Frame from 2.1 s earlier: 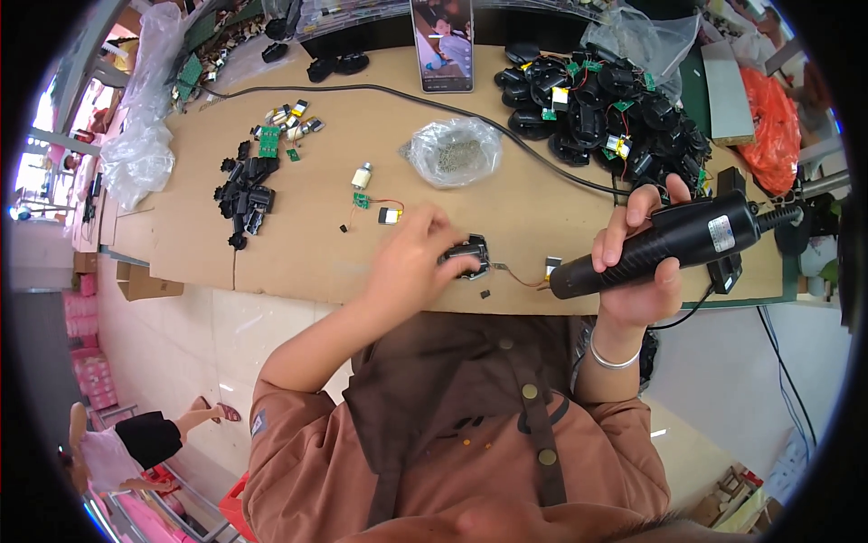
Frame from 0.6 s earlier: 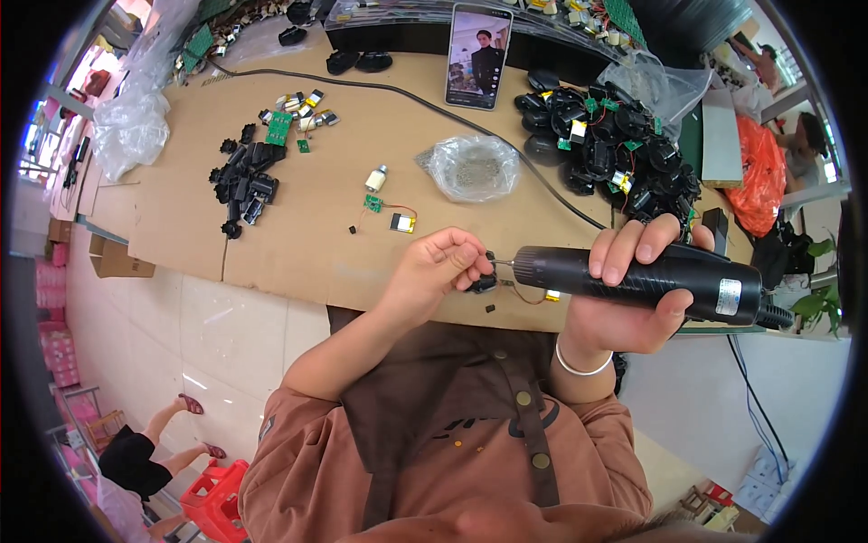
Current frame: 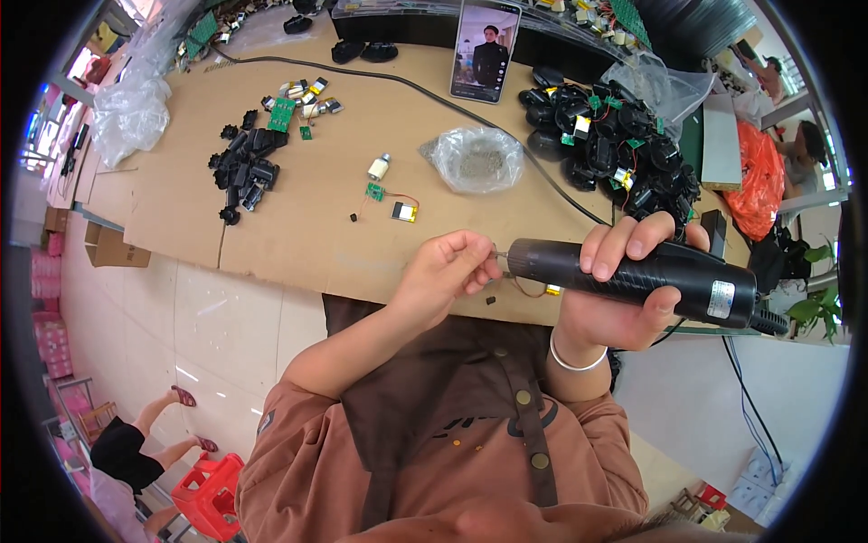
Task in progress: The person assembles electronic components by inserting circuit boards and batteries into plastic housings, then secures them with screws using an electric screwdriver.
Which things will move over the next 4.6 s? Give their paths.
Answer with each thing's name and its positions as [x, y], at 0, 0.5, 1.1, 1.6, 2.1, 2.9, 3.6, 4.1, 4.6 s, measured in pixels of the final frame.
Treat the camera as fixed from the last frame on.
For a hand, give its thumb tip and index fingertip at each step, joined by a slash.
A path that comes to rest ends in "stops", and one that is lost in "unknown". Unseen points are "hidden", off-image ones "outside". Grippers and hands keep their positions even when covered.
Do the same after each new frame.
black electric screwdriver: [637, 277] [616, 249] [586, 229] [568, 227] [568, 229] [645, 270] [643, 255] [647, 248] [660, 247]
left hand: [482, 238]/[492, 255] [469, 276]/[470, 250] [480, 294]/[481, 264] [482, 294]/[481, 264] [483, 292]/[481, 263] [475, 163]/[475, 158] [480, 151]/[476, 152] [473, 141]/[462, 148] [480, 208]/[485, 209]
right hand: [680, 311]/[700, 217] [605, 266]/[633, 185] [568, 243]/[591, 180] [552, 243]/[568, 191] [546, 236]/[559, 201] [674, 276]/[684, 221] [670, 253]/[674, 208] [690, 249]/[690, 200] [721, 257]/[713, 206]

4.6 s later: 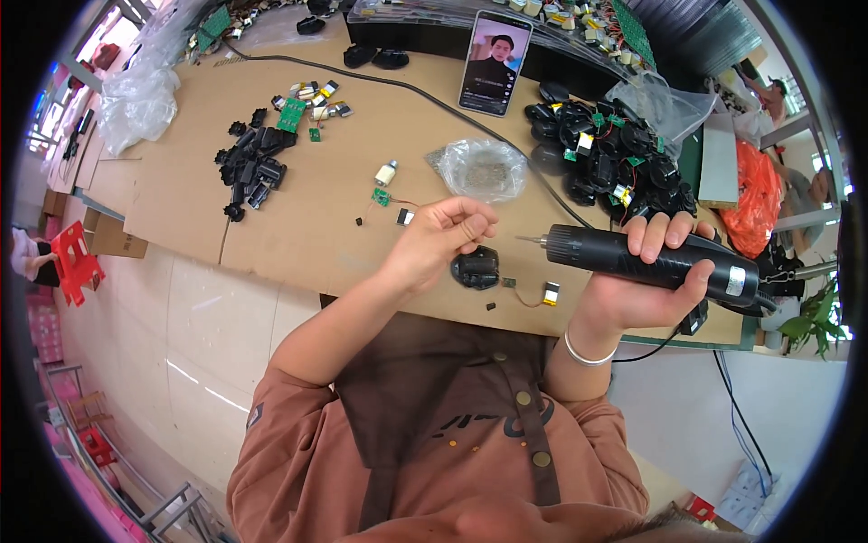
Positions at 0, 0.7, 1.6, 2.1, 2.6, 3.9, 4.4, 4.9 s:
black electric screwdriver: [655, 262] [627, 274] [615, 284] [566, 283] [555, 285] [543, 293] [551, 285] [678, 274]
left hand: [484, 218]/[488, 220] [485, 245]/[484, 247] [456, 239]/[476, 244] [471, 293]/[476, 260] [470, 293]/[477, 261] [474, 295]/[477, 263] [475, 293]/[475, 261] [485, 292]/[483, 244]
right hand: [713, 272]/[707, 224] [674, 290]/[680, 219] [661, 302]/[665, 232] [578, 298]/[597, 235] [552, 302]/[572, 241] [543, 309]/[562, 256] [548, 296]/[577, 241] [683, 264]/[686, 242]

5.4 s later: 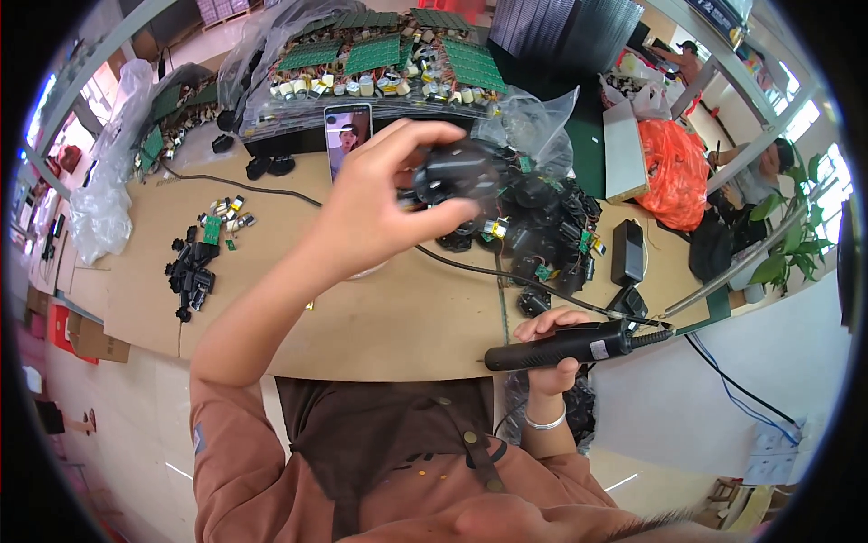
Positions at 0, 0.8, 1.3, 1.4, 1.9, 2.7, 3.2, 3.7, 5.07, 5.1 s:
black electric screwdriver: [563, 348] [573, 308] [575, 299] stops
black oval plastic housing: [281, 166] [281, 166] [281, 166] [281, 166] [281, 166] [281, 166] [281, 169] [339, 318] [361, 333] [360, 334]
wired motor, circuit board and battery: [292, 288] [292, 288] [290, 286] [287, 288] [297, 271] [433, 297] [460, 299] [427, 293] [370, 332] [370, 333]
left hand: [467, 215]/[458, 146] [381, 196]/[378, 176] [290, 270]/[290, 250] [291, 273]/[292, 253] [214, 266]/[217, 261] [238, 233]/[238, 222] [284, 188]/[283, 181] [332, 340]/[333, 313] [368, 357]/[359, 330] [368, 357]/[358, 330]
right hand: [573, 369]/[567, 316] [599, 324]/[601, 291] [326, 303]/[320, 293] [316, 293]/[312, 286] [289, 275]/[311, 266] [436, 299]/[433, 286] [465, 297]/[456, 295] [427, 296]/[424, 284] [381, 336]/[380, 331] [382, 337]/[380, 332]

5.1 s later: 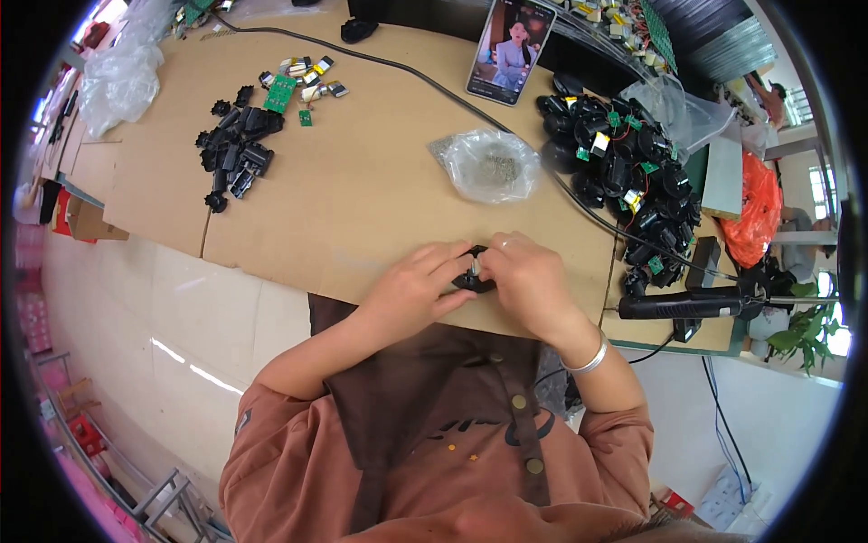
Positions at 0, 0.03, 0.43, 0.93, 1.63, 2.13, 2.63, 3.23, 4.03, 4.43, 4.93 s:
black electric screwdriver: [681, 304] [681, 304] [681, 304] [677, 298] [688, 311] [681, 320] [674, 317] [669, 317] [676, 307] [666, 293] [674, 312]
wired motor, circuit board and battery: [476, 266] [475, 267] [474, 263] [512, 285] stops
small black plastic motor cover: hidden hidden hidden [251, 150] [384, 214] [391, 227] [471, 265] stops
left hand: [468, 296]/[469, 264] [468, 296]/[468, 263] [462, 294]/[468, 264] [265, 144]/[260, 135] [366, 222]/[362, 199] [378, 234]/[379, 198] [461, 276]/[465, 252] [464, 281]/[469, 261] [481, 178]/[482, 167] [485, 167]/[482, 160] [500, 239]/[502, 235]
right hand: [492, 276]/[494, 271] [492, 277]/[493, 271] [498, 264]/[494, 251] [693, 308]/[706, 290] [697, 317]/[706, 282] [692, 334]/[713, 281] [686, 331]/[708, 281] [677, 333]/[704, 277] [705, 339]/[702, 239] [705, 310]/[699, 237] [724, 358]/[733, 270]

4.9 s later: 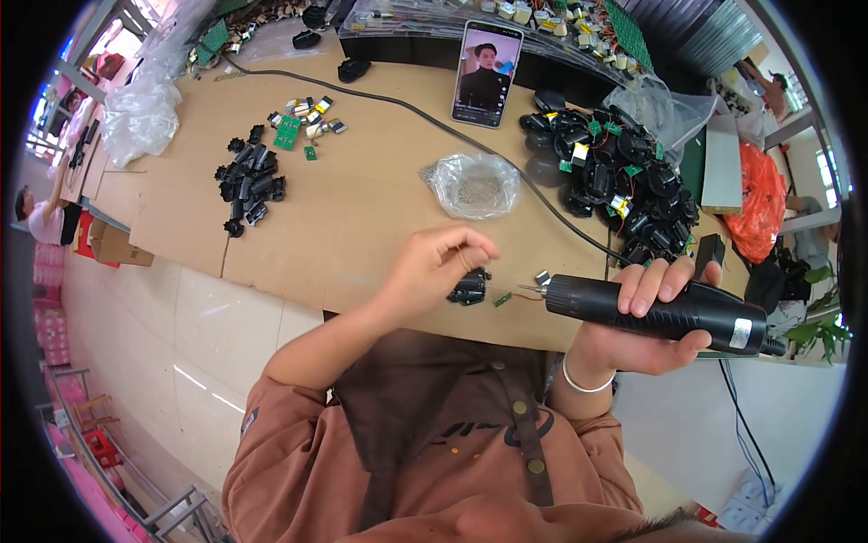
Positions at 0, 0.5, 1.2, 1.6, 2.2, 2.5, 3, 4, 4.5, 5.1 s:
black electric screwdriver: [658, 311] [636, 321] [626, 323] [596, 285] [552, 258] [551, 260] [544, 263] [645, 292] [639, 292] [635, 326]
left hand: [484, 254]/[486, 250] [490, 274]/[495, 278] [487, 268]/[497, 280] [450, 292]/[446, 260] [467, 316]/[469, 286] [467, 317]/[469, 287] [470, 315]/[470, 286] [473, 250]/[475, 226] [482, 193]/[477, 188] [513, 259]/[518, 263]
right hand: [709, 351]/[714, 259] [678, 372]/[701, 265] [668, 378]/[706, 267] [602, 315]/[648, 217] [536, 271]/[570, 202] [529, 278]/[572, 207] [521, 276]/[557, 225] [666, 301]/[688, 229] [651, 296]/[665, 232] [672, 360]/[696, 271]

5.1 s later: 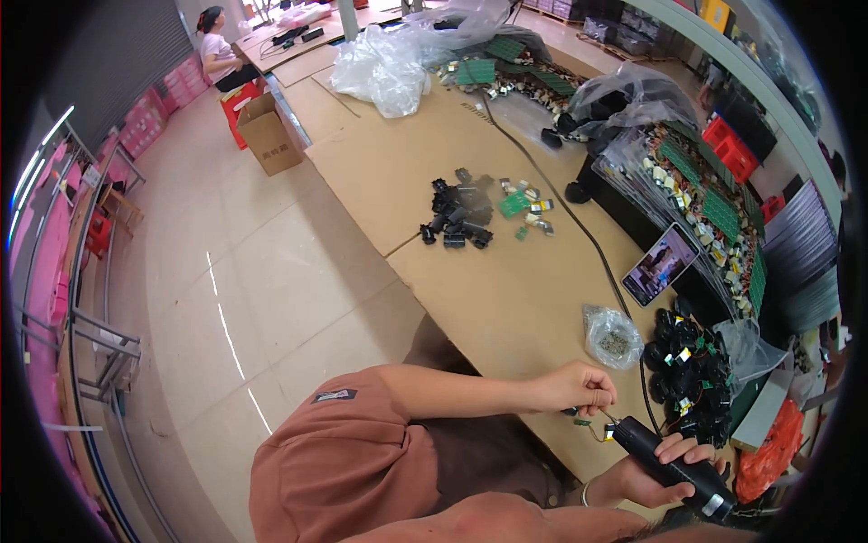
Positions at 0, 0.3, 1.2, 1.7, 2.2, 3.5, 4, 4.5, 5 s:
black electric screwdriver: [674, 468] [668, 460] [656, 450] [636, 423] [623, 414] [670, 487] [670, 491] [680, 485] [690, 483]
black oval plastic housing: hidden hidden [568, 397] [567, 401] [570, 402] [597, 391] [745, 403] hidden hidden
wired motor, circuit board and battery: [582, 422] [582, 422] hidden hidden hidden [625, 417] hidden hidden hidden
small black plastic motor cover: hidden hidden [568, 396] hidden hidden [597, 391] hidden hidden hidden
left hand: [611, 399]/[610, 404] [605, 394]/[600, 406] [557, 405]/[577, 371] [554, 412]/[574, 393] [552, 411]/[575, 393] [596, 414]/[619, 387] [742, 422]/[758, 397] [695, 402]/[715, 388] [514, 196]/[511, 191]
right hand: [689, 492]/[722, 449] [686, 483]/[718, 442] [661, 463]/[704, 426] [627, 425]/[673, 399] [610, 419]/[643, 395] [669, 490]/[690, 467] [668, 492]/[688, 470] [690, 486]/[706, 470] [637, 415]/[649, 407]

